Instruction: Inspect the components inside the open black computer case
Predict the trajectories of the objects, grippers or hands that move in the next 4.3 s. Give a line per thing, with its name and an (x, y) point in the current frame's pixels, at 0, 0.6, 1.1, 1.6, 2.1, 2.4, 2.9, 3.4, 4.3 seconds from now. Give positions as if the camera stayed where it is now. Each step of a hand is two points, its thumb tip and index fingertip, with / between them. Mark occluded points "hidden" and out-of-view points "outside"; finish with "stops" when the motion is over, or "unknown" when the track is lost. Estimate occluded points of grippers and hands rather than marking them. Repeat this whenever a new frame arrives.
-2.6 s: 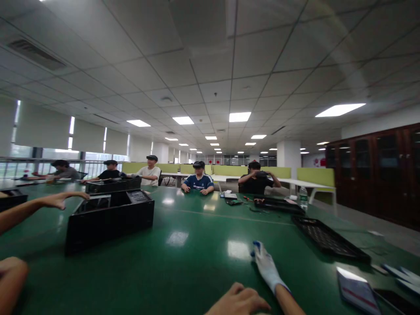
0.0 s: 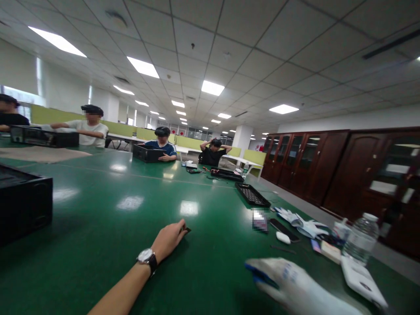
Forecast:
small flat black component: (187, 230) (196, 234) (199, 231) (201, 227) (194, 232) (200, 229) hidden hidden (210, 228)
left hand: (186, 230)/(185, 231) (193, 238)/(194, 238) (196, 238)/(199, 228) (193, 236)/(197, 225) (192, 238)/(197, 227) (192, 238)/(197, 226) (189, 236)/(194, 226) (186, 236)/(189, 224) (185, 237)/(188, 229)

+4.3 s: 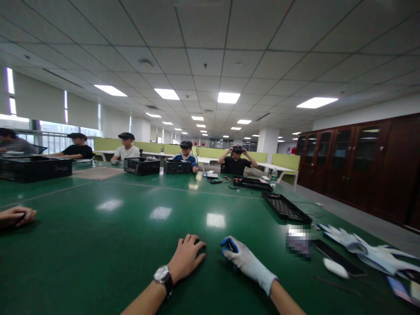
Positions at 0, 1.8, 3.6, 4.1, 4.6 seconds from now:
open black computer case with light blue fan: (178, 167) (170, 195) (138, 263) (126, 269) (100, 246)
left hand: (203, 254)/(206, 245) (178, 199)/(173, 197) unknown
right hand: (224, 251)/(224, 248) (231, 242)/(231, 248) (164, 258)/(155, 247) unknown

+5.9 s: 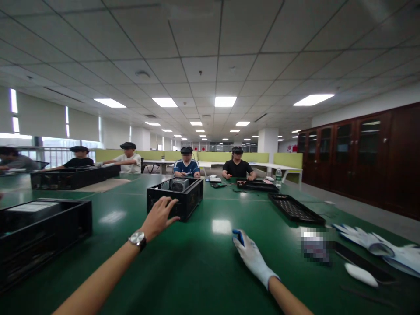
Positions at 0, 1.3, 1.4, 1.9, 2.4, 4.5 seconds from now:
open black computer case with dark fan: (176, 198) (158, 292) (155, 303) (147, 295) (138, 300) hidden
left hand: (178, 216)/(177, 200) (139, 293)/(173, 254) (136, 299)/(173, 253) (103, 301)/(164, 248) outside/(159, 268) unknown
right hand: (237, 246)/(232, 240) (221, 239)/(210, 218) (195, 253)/(184, 236) (155, 265)/(159, 253) (163, 271)/(159, 263) (194, 249)/(194, 240)

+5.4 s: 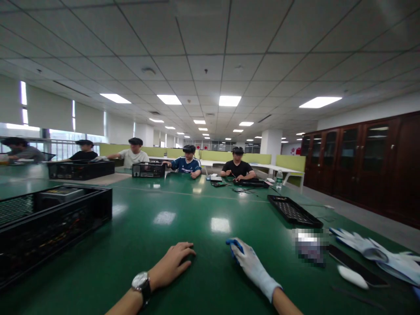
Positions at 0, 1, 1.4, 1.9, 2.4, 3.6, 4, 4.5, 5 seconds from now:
open black computer case with dark fan: (149, 170) (149, 170) (149, 170) (149, 170) (149, 170) (149, 170) (149, 170) (175, 194) (176, 196)
left hand: (189, 263)/(196, 256) (190, 263)/(197, 255) (189, 264)/(197, 256) (189, 264)/(196, 256) (189, 264)/(196, 256) (189, 263)/(196, 256) (190, 262)/(196, 256) (180, 198)/(179, 187) (183, 194)/(177, 190)
right hand: (233, 247)/(229, 244) (238, 243)/(235, 244) (237, 246)/(237, 245) (238, 242)/(240, 243) (237, 241)/(240, 245) (238, 237)/(234, 239) (235, 240)/(233, 244) (232, 241)/(229, 242) (242, 230)/(237, 229)

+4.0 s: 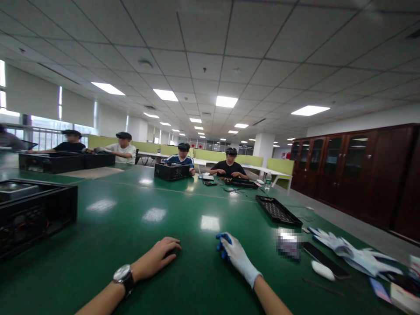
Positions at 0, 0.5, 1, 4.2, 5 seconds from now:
open black computer case with dark fan: (173, 171) (166, 189) (170, 190) (96, 244) outside
left hand: (175, 256)/(182, 250) (170, 194)/(170, 183) (173, 190)/(168, 186) (110, 282)/(117, 263) (158, 239)/(165, 232)
right hand: (220, 235)/(219, 240) (217, 236)/(215, 238) (227, 227)/(223, 225) (179, 251)/(177, 237) (223, 230)/(221, 227)

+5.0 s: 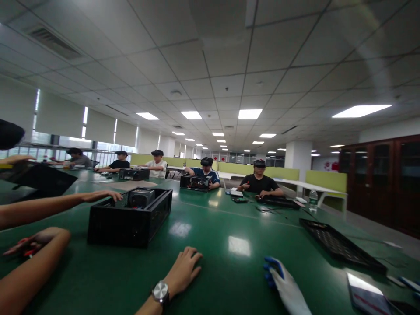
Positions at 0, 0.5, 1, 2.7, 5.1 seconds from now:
open black computer case with colorful cables: (195, 183) (195, 183) (195, 183) (224, 292) (188, 262)
left hand: (196, 261)/(202, 253) (197, 264)/(199, 263) (197, 267)/(197, 273) (217, 289)/(208, 290) outside/(180, 260)
right hand: (268, 262)/(264, 257) (271, 271)/(265, 275) unknown

